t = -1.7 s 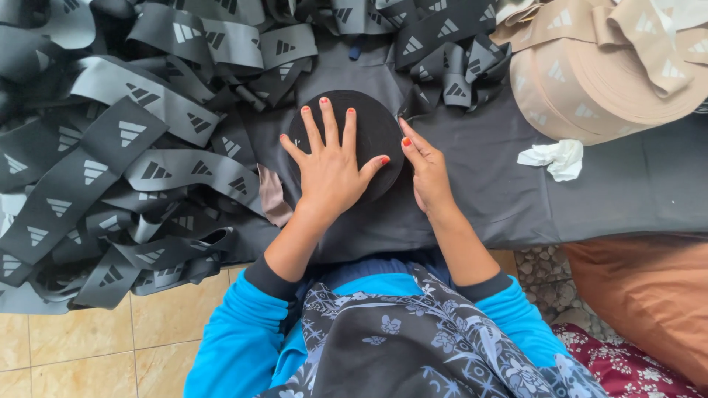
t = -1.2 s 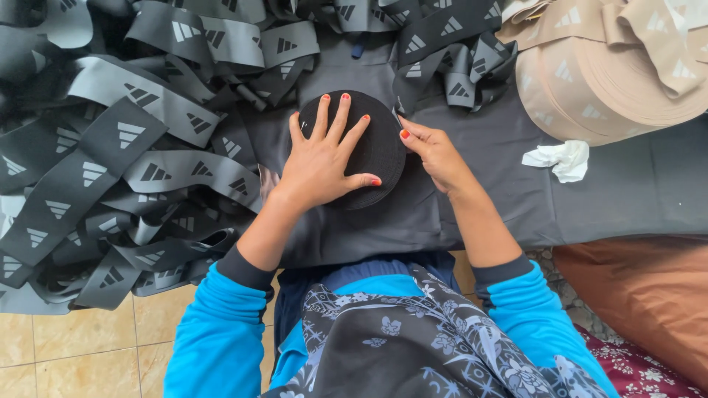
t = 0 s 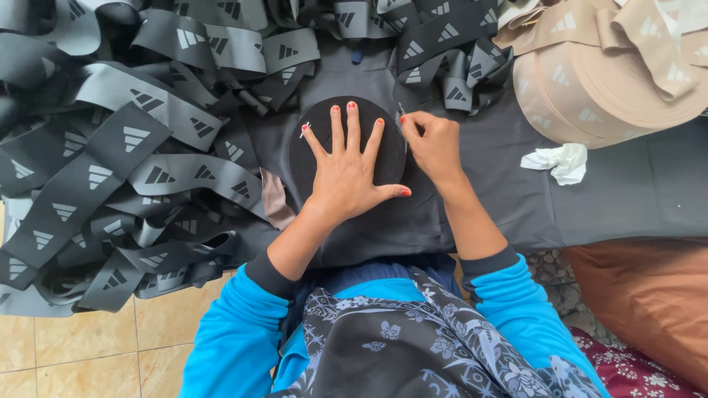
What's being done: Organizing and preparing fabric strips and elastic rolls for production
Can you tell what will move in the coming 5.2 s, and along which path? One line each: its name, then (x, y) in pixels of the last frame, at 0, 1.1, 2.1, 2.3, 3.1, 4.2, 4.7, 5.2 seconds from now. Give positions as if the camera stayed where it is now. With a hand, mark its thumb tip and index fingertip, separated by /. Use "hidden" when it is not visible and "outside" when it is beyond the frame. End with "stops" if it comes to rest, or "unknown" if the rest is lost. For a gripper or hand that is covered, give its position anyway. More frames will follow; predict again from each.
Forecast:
left hand: (407, 192)/(378, 121) (404, 196)/(389, 144) (395, 183)/(374, 135) (393, 171)/(369, 118) (399, 179)/(367, 119) (397, 174)/(404, 147) (391, 176)/(397, 156) (391, 176)/(397, 158)
right hand: (403, 120)/(401, 118) (402, 145)/(398, 119) (402, 145)/(400, 120) (402, 145)/(400, 120) (401, 144)/(398, 121) (438, 122)/(411, 124) (419, 101)/(431, 95) (475, 82)/(496, 73)

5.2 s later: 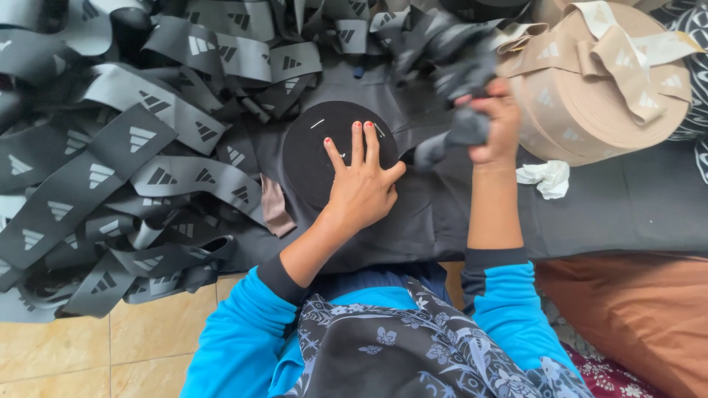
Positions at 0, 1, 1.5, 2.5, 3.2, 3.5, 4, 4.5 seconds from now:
loose black and grey logo elastic strip: (454, 83) (455, 104) (479, 64) (387, 45) (407, 69) (418, 56) (416, 67) (410, 69)
right hand: (470, 100)/(489, 92) (413, 136)/(435, 113) (517, 63)/(546, 32) (414, 52)/(418, 33) (423, 101)/(415, 68) (436, 79)/(437, 56) (423, 102)/(419, 92) (414, 107)/(401, 84)

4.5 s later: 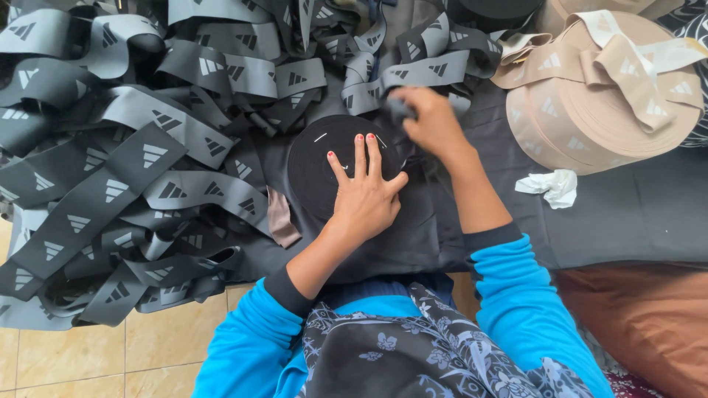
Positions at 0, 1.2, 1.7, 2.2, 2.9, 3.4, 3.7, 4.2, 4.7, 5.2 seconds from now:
left hand: (392, 195)/(395, 180) (386, 207)/(406, 175) (391, 205)/(396, 153) (396, 205)/(392, 159) (401, 200)/(394, 158) (397, 201)/(395, 162) (388, 174)/(354, 129) (381, 207)/(375, 146) (383, 177)/(345, 123) (371, 201)/(367, 135)
right hand: (416, 119)/(402, 98) (454, 121)/(421, 102) (404, 216)/(409, 193) (399, 195)/(410, 172) (401, 164)/(397, 149) (400, 150)/(401, 138) (397, 153)/(400, 139) (398, 148)/(396, 146) (397, 150)/(394, 157) (397, 152)/(399, 172)

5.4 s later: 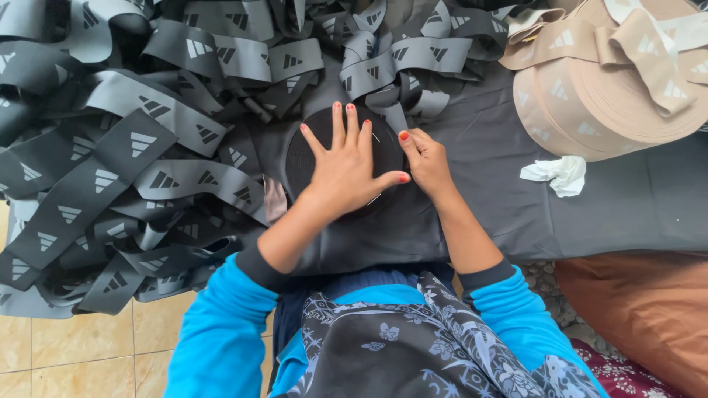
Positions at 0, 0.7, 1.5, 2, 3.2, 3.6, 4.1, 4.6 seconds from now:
loose black and grey logo elastic strip: (404, 75) (464, 86) (435, 78) (424, 51) (400, 44) (431, 65) (422, 56) (439, 60)
left hand: (402, 174)/(366, 125) (395, 181)/(401, 140) (396, 181)/(399, 140) (397, 180)/(398, 140) (396, 178)/(395, 139) (395, 178)/(395, 139) stops
right hand: (402, 135)/(400, 156) (498, 111)/(500, 100) (402, 110)/(429, 61) (454, 47)/(442, 30) (428, 41)/(421, 15) (466, 55)/(485, 28) (402, 98)/(405, 87) (481, 67)/(482, 44)

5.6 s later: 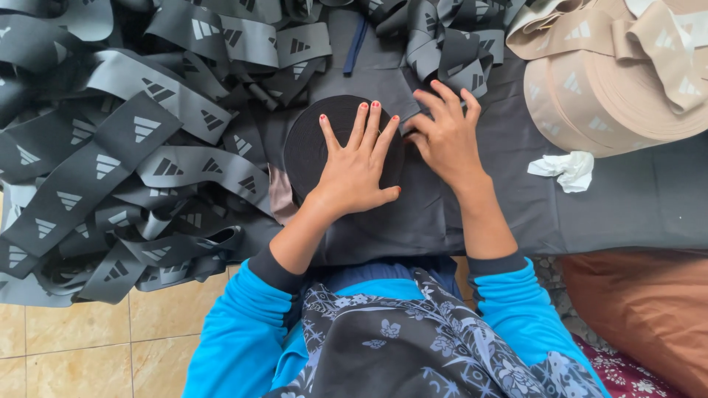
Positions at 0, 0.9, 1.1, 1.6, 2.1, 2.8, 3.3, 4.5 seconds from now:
loose black and grey logo elastic strip: (445, 64) (449, 67) (449, 67) (449, 63) (440, 65) (435, 63) (431, 60) (427, 68)
left hand: (396, 191)/(393, 115) (396, 192)/(390, 122) (391, 192)/(387, 123) (389, 167)/(351, 105) (378, 196)/(375, 120) (383, 179)/(366, 112) (379, 181)/(373, 113) (398, 178)/(378, 118)
right hand: (407, 134)/(410, 120) (403, 187)/(408, 156) (403, 172)/(405, 147) (400, 145)/(398, 127) (400, 136)/(392, 125) (403, 134)/(393, 123) (400, 135)/(393, 122) (401, 131)/(400, 122)

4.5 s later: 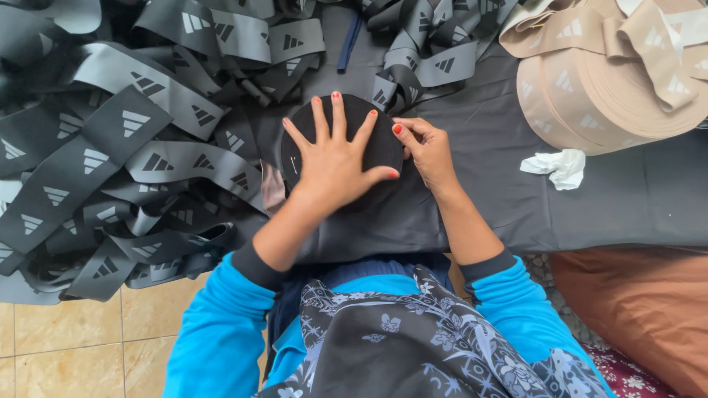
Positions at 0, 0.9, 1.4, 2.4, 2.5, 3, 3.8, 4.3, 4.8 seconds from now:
black elastic roll: (342, 153) (332, 139) stops
loose black and grey logo elastic strip: (423, 64) (420, 63) (415, 60) (469, 44) (460, 43) (426, 45) (427, 46) (385, 36) (417, 40)
left hand: (393, 174)/(373, 114) (397, 178)/(393, 127) (394, 167)/(391, 133) (392, 173)/(391, 141) stops
right hand: (396, 128)/(395, 119) (406, 128)/(393, 125) (396, 126)/(395, 95) (518, 9)/outside (508, 23)/outside (388, 91)/(363, 44) (399, 70)/(422, 43) (418, 19)/outside (441, 52)/(437, 87)

